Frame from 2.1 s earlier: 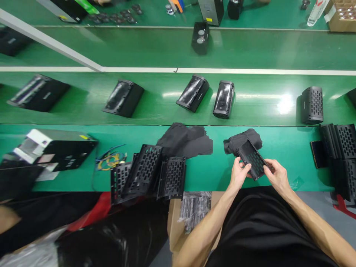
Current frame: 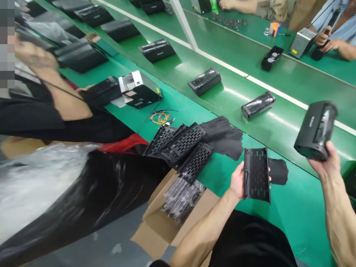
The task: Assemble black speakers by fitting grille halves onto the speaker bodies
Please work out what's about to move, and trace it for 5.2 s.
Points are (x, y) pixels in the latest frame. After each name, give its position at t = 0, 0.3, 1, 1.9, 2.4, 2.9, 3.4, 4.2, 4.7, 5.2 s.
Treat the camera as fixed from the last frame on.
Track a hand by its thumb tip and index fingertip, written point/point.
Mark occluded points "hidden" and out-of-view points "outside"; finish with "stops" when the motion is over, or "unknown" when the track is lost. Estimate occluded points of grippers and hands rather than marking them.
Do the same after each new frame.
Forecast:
black perforated grille half: (257, 174) (266, 183) (280, 185) (285, 184) hidden hidden hidden (283, 214) (277, 215) (288, 196)
black speaker body: (315, 131) (312, 148) (303, 199) (299, 189) (300, 188) (295, 174) (314, 193) (290, 203) (280, 211) (292, 198)
left hand: (246, 159)/(266, 165) (256, 165)/(278, 178) (278, 170)/(303, 176) (284, 167)/(307, 178) (287, 167)/(307, 177) (282, 161)/(294, 161) (281, 185)/(296, 140) (277, 189)/(273, 171) (271, 189)/(264, 187) (269, 189)/(276, 200)

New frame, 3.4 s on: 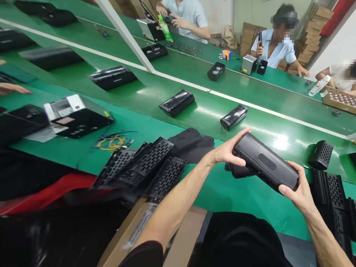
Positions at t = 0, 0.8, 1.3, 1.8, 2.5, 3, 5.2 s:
black perforated grille half: hidden (259, 198) (256, 203) (261, 182) hidden hidden hidden
black speaker body: (266, 162) (261, 186) (258, 198) (265, 182) (262, 208) (262, 210) (294, 142)
left hand: (242, 164)/(248, 129) (248, 177)/(245, 165) (246, 181)/(242, 184) (245, 182)/(253, 190) (246, 208)/(246, 191) (247, 195)/(244, 191) (167, 183)/(171, 185)
right hand: (279, 186)/(287, 165) (276, 189)/(277, 179) (272, 190)/(272, 188) (268, 192)/(274, 175) (273, 227)/(273, 198) (274, 209)/(272, 205) (265, 175)/(267, 179)

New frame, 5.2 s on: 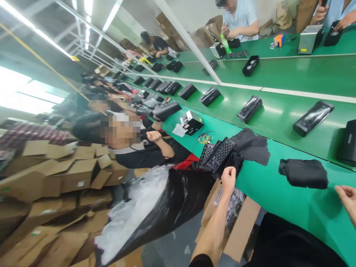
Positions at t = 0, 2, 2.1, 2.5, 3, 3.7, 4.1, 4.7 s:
black speaker body: (348, 142) (348, 142) (348, 142) outside outside stops
black perforated grille half: (221, 154) (323, 208) (325, 209) (322, 208) (325, 210) (319, 207) (309, 205) (305, 206)
black fabric sheet: hidden (309, 206) (307, 206) (300, 206) (304, 206) (310, 215) (306, 212) (302, 210)
left hand: (233, 169)/(236, 170) (321, 205)/(315, 204) (320, 206)/(314, 204) (315, 204)/(307, 203) (320, 206)/(312, 204) (310, 204)/(306, 204) (298, 195)/(299, 193) (291, 192)/(293, 185)

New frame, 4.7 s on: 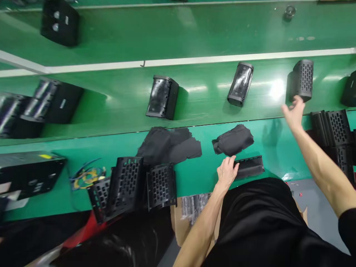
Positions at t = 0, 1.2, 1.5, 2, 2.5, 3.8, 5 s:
black perforated grille half: (248, 167) (254, 165) (253, 165) (253, 165) (253, 167) (249, 156) (212, 138)
black fabric sheet: (248, 170) (254, 168) (253, 168) (253, 167) (253, 168) (249, 158) (212, 139)
left hand: (236, 163)/(236, 156) (238, 161)/(237, 157) (236, 162)/(235, 157) (235, 166)/(236, 155) (234, 172)/(234, 157) (228, 160)/(230, 150) (193, 135)/(220, 127)
right hand: (281, 109)/(286, 100) (268, 157)/(267, 155) (268, 157)/(266, 153) (269, 155)/(266, 153) (271, 158)/(269, 157) (267, 147)/(268, 153) unknown

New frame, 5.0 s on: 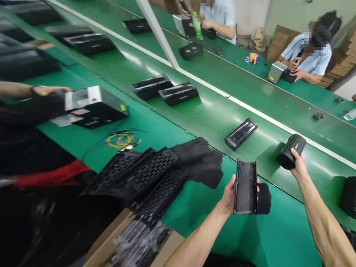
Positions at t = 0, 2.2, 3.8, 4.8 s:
black speaker body: hidden (311, 245) outside hidden
black perforated grille half: (246, 187) (268, 218) outside hidden
left hand: (234, 174)/(256, 181) (266, 226)/(269, 186) (250, 245)/(248, 215) (235, 227)/(226, 224)

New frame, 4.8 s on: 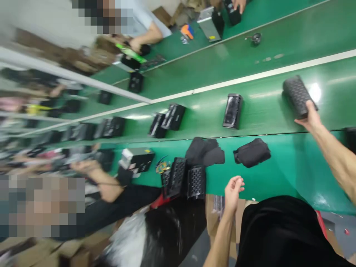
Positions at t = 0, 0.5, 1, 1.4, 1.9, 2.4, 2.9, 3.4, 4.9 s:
black perforated grille half: (177, 176) (177, 176) (169, 179) (168, 165) (257, 176) (260, 173) (259, 178) (257, 185) (261, 184)
black fabric sheet: (254, 152) (254, 152) (254, 152) (257, 148) (273, 158) (260, 174) (259, 180) (258, 187) (262, 186)
left hand: (241, 177)/(240, 177) (182, 196)/(184, 201) (174, 153)/(174, 158) (159, 163)/(152, 156) (247, 183)/(247, 173) (248, 182)/(250, 166) (247, 180)/(248, 171) (242, 184)/(246, 175) (245, 185)/(248, 180)

